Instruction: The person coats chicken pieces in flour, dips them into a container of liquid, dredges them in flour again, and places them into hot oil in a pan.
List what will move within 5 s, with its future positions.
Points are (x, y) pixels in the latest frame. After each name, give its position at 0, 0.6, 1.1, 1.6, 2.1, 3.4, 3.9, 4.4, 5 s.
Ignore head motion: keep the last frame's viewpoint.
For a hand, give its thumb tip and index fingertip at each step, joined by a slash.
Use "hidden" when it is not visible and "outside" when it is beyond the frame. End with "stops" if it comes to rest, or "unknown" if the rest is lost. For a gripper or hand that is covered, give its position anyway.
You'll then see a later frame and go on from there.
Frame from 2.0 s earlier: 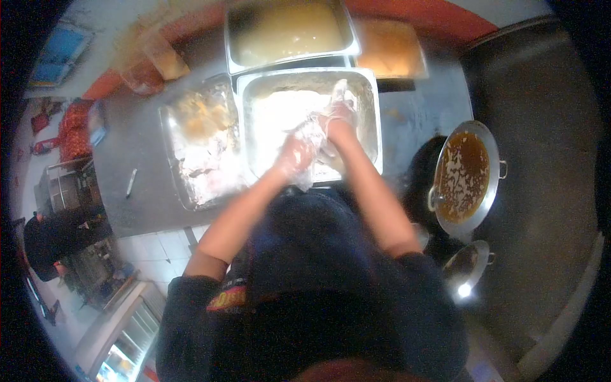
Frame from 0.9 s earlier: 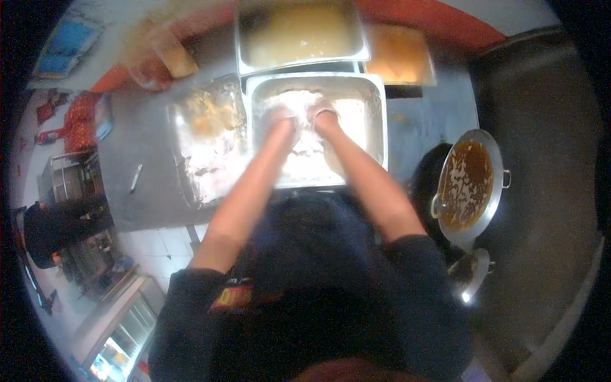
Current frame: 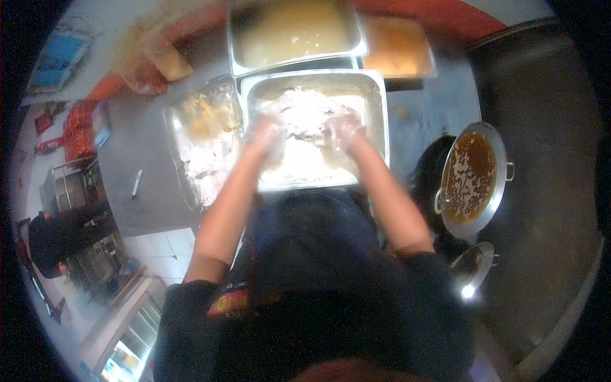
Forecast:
left hand: (283, 118)/(283, 116) (290, 145)/(284, 141) (284, 139)/(294, 141) (286, 109)/(295, 110) (302, 129)/(306, 130) (282, 122)/(286, 129) (296, 126)/(298, 128) (302, 125)/(312, 128) (294, 129)/(302, 131)
right hand: (323, 115)/(320, 112) (331, 131)/(327, 126) (331, 110)/(326, 103) (310, 113)/(310, 105) (316, 131)/(317, 130) (322, 134)/(323, 124) (323, 128)/(323, 119) (308, 127)/(312, 123) (318, 134)/(317, 126)

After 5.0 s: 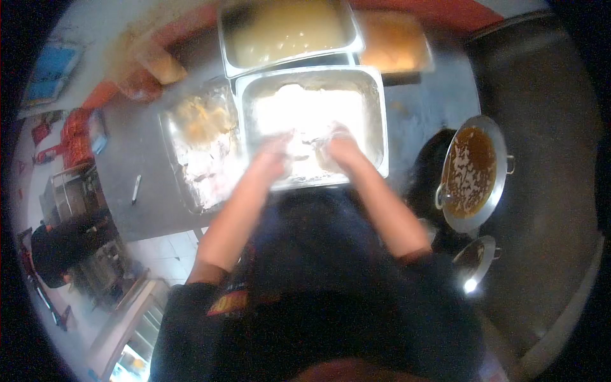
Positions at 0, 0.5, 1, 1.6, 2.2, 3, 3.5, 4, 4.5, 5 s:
left hand: (291, 129)/(299, 130) (275, 108)/(288, 108) (291, 101)/(298, 106) (290, 128)/(295, 132) (284, 118)/(292, 119) (283, 132)/(287, 132) (282, 133)/(287, 134) (291, 143)/(294, 140) (298, 109)/(309, 110) (295, 127)/(297, 126)
right hand: (315, 134)/(314, 126) (293, 115)/(292, 106) (300, 114)/(302, 111) (328, 134)/(331, 128) (310, 110)/(311, 103) (333, 114)/(333, 111) (333, 122)/(328, 112) (331, 132)/(328, 124) (308, 107)/(312, 101) (308, 131)/(306, 116)

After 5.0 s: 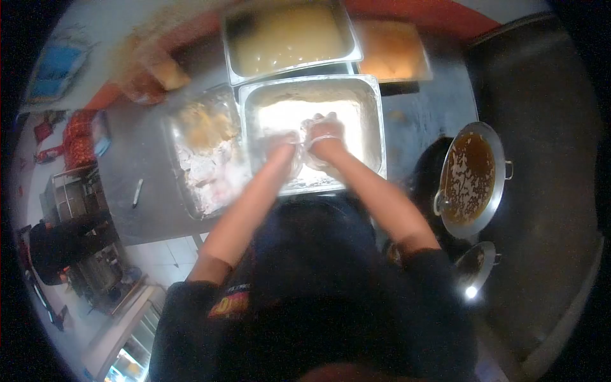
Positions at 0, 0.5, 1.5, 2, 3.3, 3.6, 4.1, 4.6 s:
flour-coated chicken piece: hidden hidden hidden (338, 121) (323, 117) (330, 120) (473, 174) (473, 199)
flour-coated chicken piece: hidden hidden hidden (283, 124) (301, 118) (295, 122) (292, 143) (373, 157)
left hand: (296, 134)/(297, 133) (290, 127)/(297, 129) (292, 136)/(292, 135) (287, 133)/(282, 123) (310, 129)/(306, 119) (303, 135)/(300, 128) (300, 145)/(295, 130) (359, 152)/(368, 141)
right hand: (308, 139)/(306, 124) (328, 127)/(328, 117) (333, 126)/(341, 114) (331, 123)/(334, 122) (316, 122)/(328, 108) (319, 127)/(325, 118) (480, 175)/(481, 166) (481, 197)/(480, 199)

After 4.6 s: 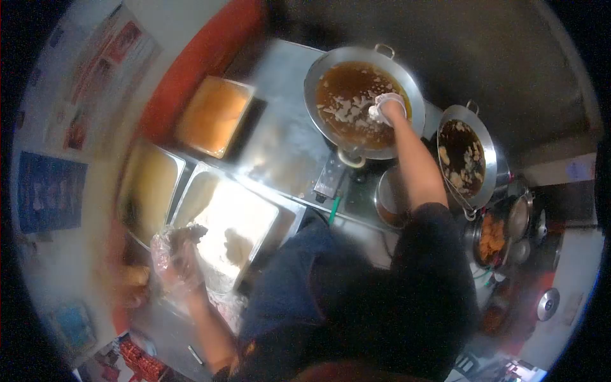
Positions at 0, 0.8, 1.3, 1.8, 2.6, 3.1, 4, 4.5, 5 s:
flour-coated chicken piece: (191, 234) (365, 106) hidden hidden hidden hidden hidden hidden hidden
flour-coated chicken piece: hidden hidden hidden hidden (230, 219) (221, 212) (199, 217) (206, 207) (219, 200)
flour-coated chicken piece: hidden hidden hidden hidden (217, 242) (210, 242) (193, 237) (194, 242) (190, 245)
left hand: (182, 242)/(172, 235) (365, 109)/(366, 99) (341, 96)/(344, 87) (212, 252)/(210, 249) (212, 239)/(215, 237) (212, 235)/(205, 233) (195, 234)/(194, 234) (204, 237)/(202, 233) (197, 238)/(190, 237)
right hand: (379, 103)/(382, 105) (436, 181)/(437, 175) (411, 179)/(413, 168) (233, 216)/(231, 213) (221, 225)/(221, 220) (214, 214)/(217, 209) (196, 221)/(197, 214) (204, 224)/(205, 217) (212, 212)/(209, 203)

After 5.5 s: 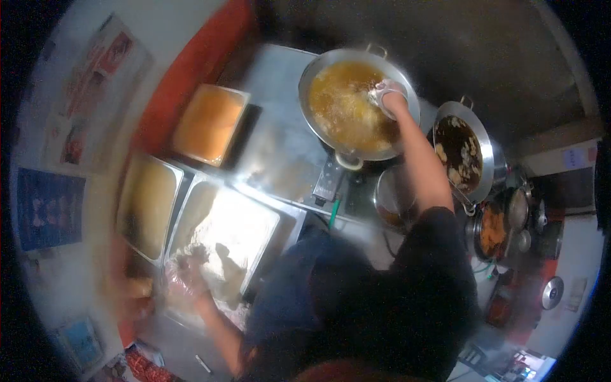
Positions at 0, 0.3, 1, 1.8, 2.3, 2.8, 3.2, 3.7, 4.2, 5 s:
flour-coated chicken piece: (195, 256) (193, 244) (361, 125) hidden hidden hidden hidden hidden hidden hidden
flour-coated chicken piece: hidden hidden hidden hidden hidden (232, 222) (226, 219) (206, 232) (205, 237) (206, 241)
flour-coated chicken piece: hidden hidden hidden hidden hidden hidden (208, 260) (199, 240) (198, 248) (202, 251)
left hand: (190, 260)/(184, 258) (192, 250)/(186, 247) (365, 125)/(365, 121) (223, 263)/(218, 258) (228, 260)/(221, 257) (222, 257)/(216, 251) (213, 255)/(207, 253) (205, 244)/(200, 245) (200, 244)/(199, 244) (204, 253)/(205, 252)
right hand: (380, 91)/(382, 89) (385, 95)/(387, 91) (434, 191)/(436, 183) (233, 232)/(231, 229) (215, 237)/(211, 231) (222, 223)/(222, 211) (215, 222)/(216, 212) (201, 238)/(204, 231) (199, 244)/(201, 236) (199, 240)/(202, 244)

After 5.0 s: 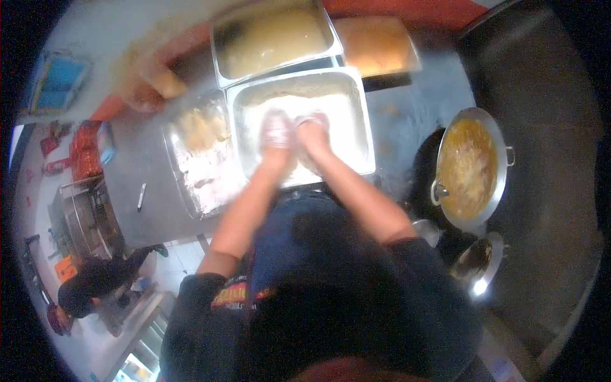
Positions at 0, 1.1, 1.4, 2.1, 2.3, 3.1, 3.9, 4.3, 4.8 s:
flour-coated chicken piece: (305, 122) (495, 162) hidden hidden hidden hidden hidden hidden hidden
flour-coated chicken piece: (284, 122) (270, 136) (278, 131) (479, 157) hidden hidden hidden hidden hidden
left hand: (284, 126)/(283, 126) (274, 136)/(263, 129) (274, 132)/(260, 121) (483, 160)/(481, 156) (463, 150)/(466, 147) (292, 154)/(286, 150) (264, 159)/(264, 150) stops
right hand: (302, 115)/(297, 120) (504, 159)/(504, 162) (493, 168)/(492, 170) (470, 267)/(471, 260) (460, 273)/(460, 268) (332, 144)/(332, 141) (309, 120)/(312, 122) (327, 103)/(330, 100) (314, 121)/(321, 119)

